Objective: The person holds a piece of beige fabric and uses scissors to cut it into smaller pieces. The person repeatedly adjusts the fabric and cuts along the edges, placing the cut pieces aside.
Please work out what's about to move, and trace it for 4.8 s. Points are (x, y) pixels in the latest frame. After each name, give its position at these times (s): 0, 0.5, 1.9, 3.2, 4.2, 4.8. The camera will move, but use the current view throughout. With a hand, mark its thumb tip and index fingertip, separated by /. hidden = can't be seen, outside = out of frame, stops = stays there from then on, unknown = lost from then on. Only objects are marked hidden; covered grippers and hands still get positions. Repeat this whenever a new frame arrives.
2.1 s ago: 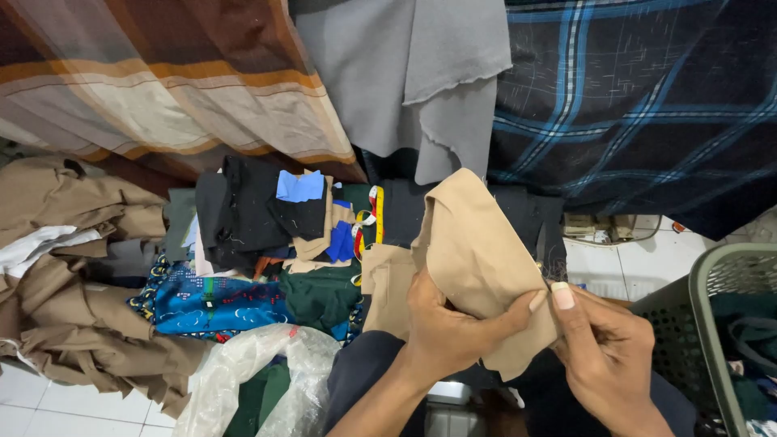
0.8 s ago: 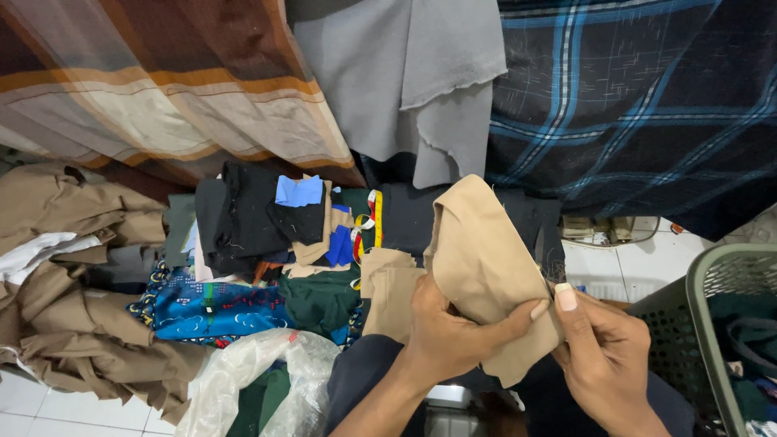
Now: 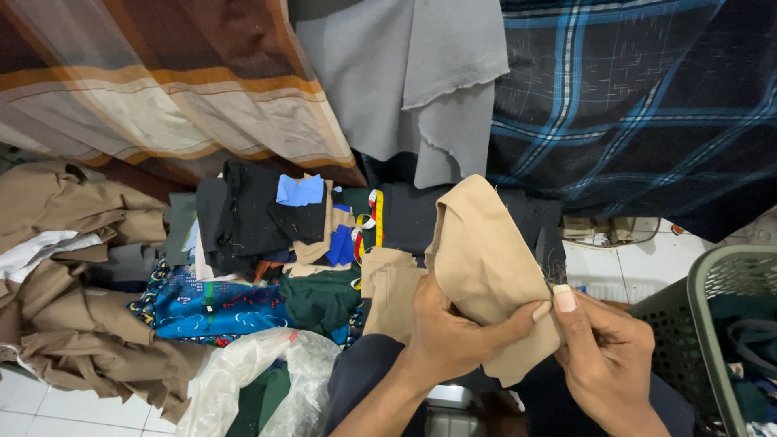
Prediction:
beige fabric strip: (490, 267) (494, 268) (497, 269) (507, 287) stops
left hand: (540, 305)/(505, 293) (540, 307)/(512, 283) (542, 306)/(510, 281) (534, 290)/(497, 315) (537, 294)/(495, 322) (538, 295)/(500, 320)

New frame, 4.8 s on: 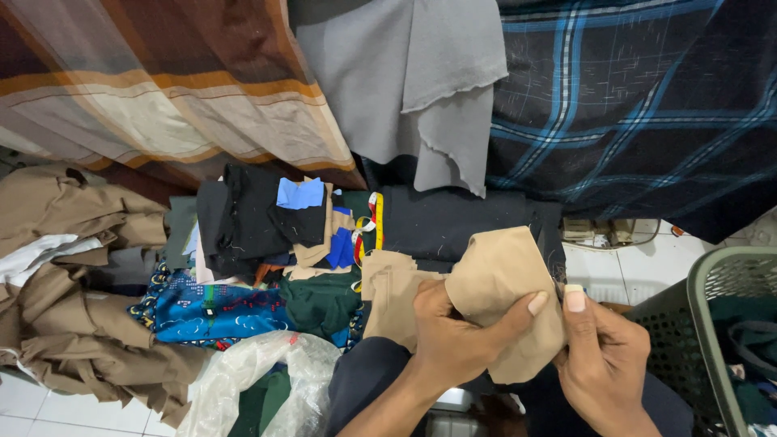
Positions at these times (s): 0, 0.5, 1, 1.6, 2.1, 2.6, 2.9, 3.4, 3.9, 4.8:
beige fabric strip: (510, 289) (510, 289) (488, 277) (480, 270) stops
small metal thread snips: hidden hidden (564, 304) (552, 306) (547, 305) (548, 305) (546, 305) (542, 299) stops
left hand: (537, 299)/(499, 323) (537, 298)/(501, 323) (515, 285)/(463, 316) (518, 286)/(464, 311) (522, 286)/(478, 305) (523, 287)/(491, 294) (521, 286)/(488, 295) (522, 284)/(474, 307) (523, 284)/(484, 299) (520, 283)/(489, 292)
right hand: (574, 299)/(566, 357) (571, 297)/(562, 354) (583, 289)/(533, 272) (568, 292)/(565, 352) (558, 290)/(569, 346) (555, 290)/(556, 343) (552, 291)/(552, 343) (550, 287)/(561, 349) stops

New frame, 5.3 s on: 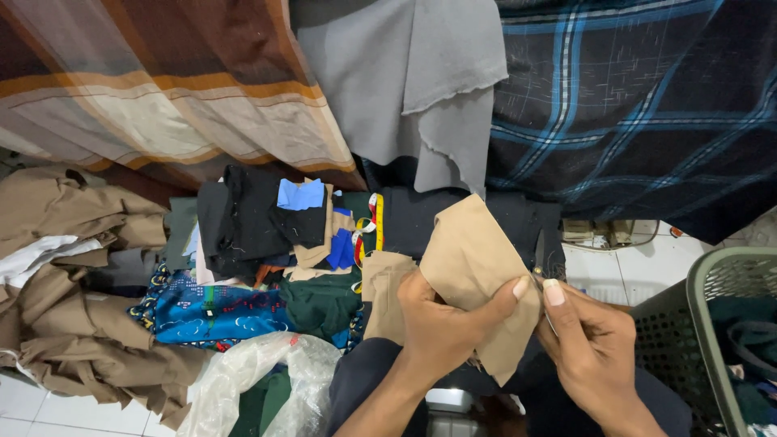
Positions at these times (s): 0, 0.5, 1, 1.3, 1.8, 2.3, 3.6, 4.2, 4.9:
beige fabric strip: (477, 269) (479, 262) (467, 254) (466, 243) (474, 263) (468, 274) (472, 246) (456, 241) (457, 234)
small metal thread snips: (544, 303) (550, 299) (559, 292) (564, 286) (561, 277) (543, 297) (555, 275) (567, 266) (572, 272)
left hand: (518, 283)/(479, 296) (519, 288)/(466, 306) (483, 251)/(470, 235) (511, 281)/(492, 258) (493, 265)/(483, 250) (466, 236)/(453, 217) (502, 283)/(485, 240) (470, 245)/(462, 226) (485, 263)/(458, 223)
right hand: (551, 288)/(565, 351) (559, 285)/(520, 286) (513, 300)/(518, 283) (516, 287)/(527, 269) (539, 270)/(536, 298) (508, 308)/(511, 299) (507, 283)/(522, 273) (534, 264)/(541, 287) (518, 286)/(528, 258)

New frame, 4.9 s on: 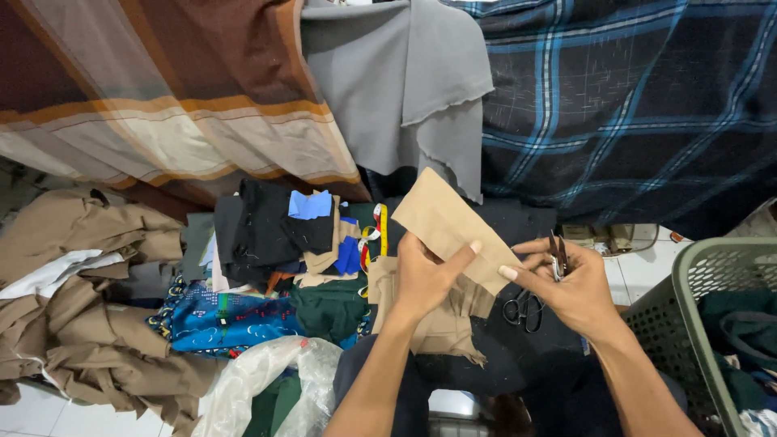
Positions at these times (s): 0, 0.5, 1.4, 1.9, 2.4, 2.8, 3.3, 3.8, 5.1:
beige fabric strip: (452, 228) (444, 252) (485, 339) (578, 381) (490, 278) (496, 310) (482, 347) (484, 342) (507, 334)
small metal thread snips: (557, 259) (554, 257) hidden hidden hidden hidden hidden (563, 337) (563, 337)
left hand: (476, 251)/(452, 217) (450, 224)/(446, 220) (488, 316)/(501, 286) (555, 285)/(545, 352) (455, 171)/(491, 175) (423, 230)/(443, 238) (431, 321)/(483, 320) (497, 323)/(488, 328) (566, 360)/(472, 385)
right hand: (509, 275)/(518, 249) (528, 244)/(527, 248) (519, 319)/(537, 317) (502, 322)/(518, 308) (501, 389)/(514, 402) (501, 355)/(480, 333) (491, 348)/(482, 344) (513, 384)/(501, 388) (582, 354)/(566, 357)

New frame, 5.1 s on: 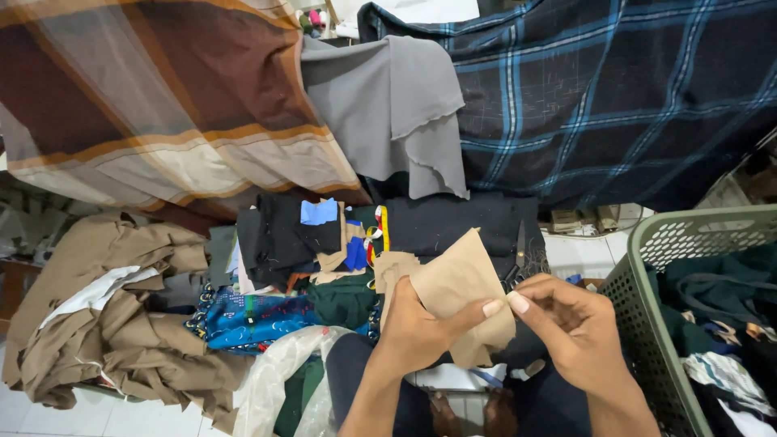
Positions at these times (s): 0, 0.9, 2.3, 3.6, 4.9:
beige fabric strip: (464, 291) (452, 296) (425, 274) (414, 275) (419, 269)
left hand: (497, 302)/(439, 323) (481, 342)/(473, 289) (459, 305)/(447, 276) (434, 284)/(436, 262) (433, 286)/(429, 256)
right hand: (517, 302)/(508, 306) (582, 249)/(575, 259) (486, 328)/(471, 308) (548, 266)/(540, 275) (525, 270)/(541, 239)

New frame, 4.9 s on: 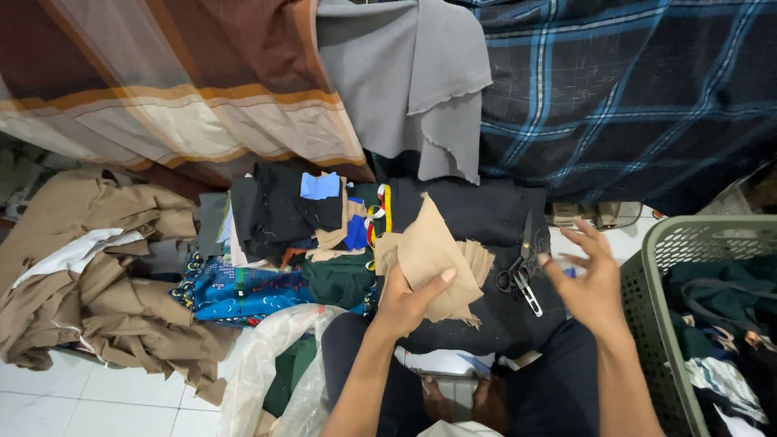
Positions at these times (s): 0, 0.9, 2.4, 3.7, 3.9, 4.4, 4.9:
beige fabric strip: (435, 257) (467, 301) (459, 294) (453, 278) stops
left hand: (449, 276)/(445, 243) (464, 290)/(466, 275) (476, 312)/(474, 274) (482, 297)/(473, 267) (479, 308)/(471, 269) (475, 309)/(472, 278) (474, 302)/(475, 280)
right hand: (542, 265)/(562, 234) (488, 290)/(484, 283) (507, 279)/(494, 270) (502, 296)/(494, 305) (517, 287)/(508, 291) (525, 281)/(518, 288) (497, 298)/(487, 274)

